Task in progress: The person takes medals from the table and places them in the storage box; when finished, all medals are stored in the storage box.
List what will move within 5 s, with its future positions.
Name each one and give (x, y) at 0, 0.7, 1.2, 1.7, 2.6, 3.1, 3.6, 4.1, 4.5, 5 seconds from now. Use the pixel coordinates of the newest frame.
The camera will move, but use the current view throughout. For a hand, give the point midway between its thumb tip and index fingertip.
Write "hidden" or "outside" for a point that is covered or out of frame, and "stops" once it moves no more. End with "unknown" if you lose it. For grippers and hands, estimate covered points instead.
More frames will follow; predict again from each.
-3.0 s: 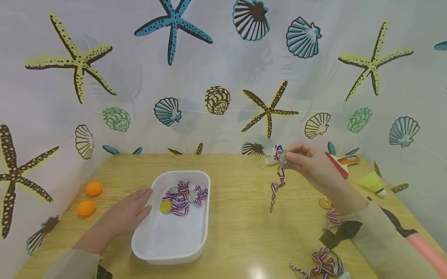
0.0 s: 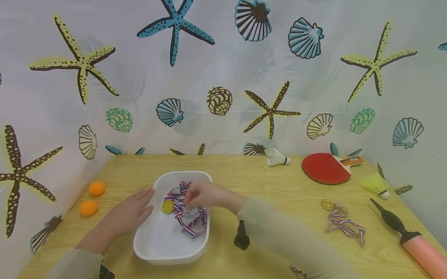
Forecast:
gold medal with striped ribbon: (327, 205) (327, 205) (327, 205) (327, 205) (327, 205) (327, 205) (327, 205) (328, 204) (329, 200) (336, 167)
right hand: (180, 199) (183, 202) (185, 196) (184, 193) (266, 177) (308, 187) (307, 195) (306, 199) (309, 193) (317, 164)

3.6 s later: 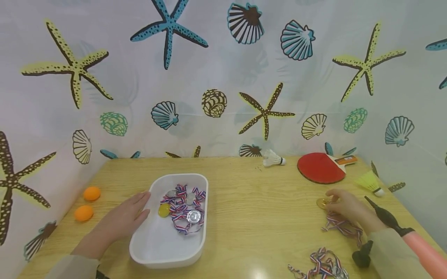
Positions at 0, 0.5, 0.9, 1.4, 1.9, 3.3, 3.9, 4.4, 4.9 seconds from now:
gold medal with striped ribbon: (323, 204) (323, 203) (323, 199) (330, 167) (324, 142) (272, 110) (239, 92) (179, 112) (168, 179)
right hand: (303, 195) (302, 199) (305, 193) (312, 164) (306, 144) (261, 114) (234, 100) (186, 116) (171, 173)

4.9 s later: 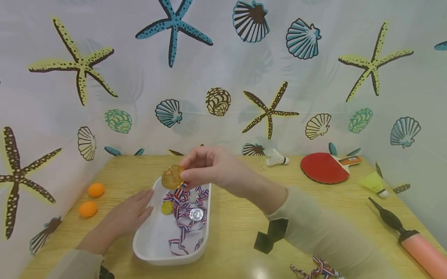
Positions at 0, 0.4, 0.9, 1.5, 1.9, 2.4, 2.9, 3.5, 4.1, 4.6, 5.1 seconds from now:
gold medal with striped ribbon: (173, 177) (178, 213) (177, 238) (175, 251) (188, 245) (191, 241) (190, 245) stops
silver medal with striped ribbon: (345, 276) (345, 276) (345, 276) (345, 276) (345, 276) (345, 276) (345, 276) (345, 276) (345, 276) (344, 270) (343, 265)
right hand: (175, 171) (175, 200) (175, 225) (171, 237) (180, 230) (184, 222) (192, 201) (259, 214) (319, 248) (319, 257) (321, 252)

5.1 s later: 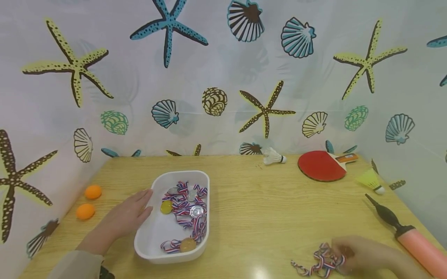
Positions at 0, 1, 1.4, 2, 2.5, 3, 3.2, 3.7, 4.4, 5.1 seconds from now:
silver medal with striped ribbon: (339, 262) (327, 188) (321, 168) (310, 162) (301, 155) (289, 143) (284, 140) (263, 128) (206, 120) (158, 179)
right hand: (318, 249) (304, 181) (300, 165) (287, 157) (279, 153) (268, 142) (265, 139) (246, 129) (196, 122) (154, 173)

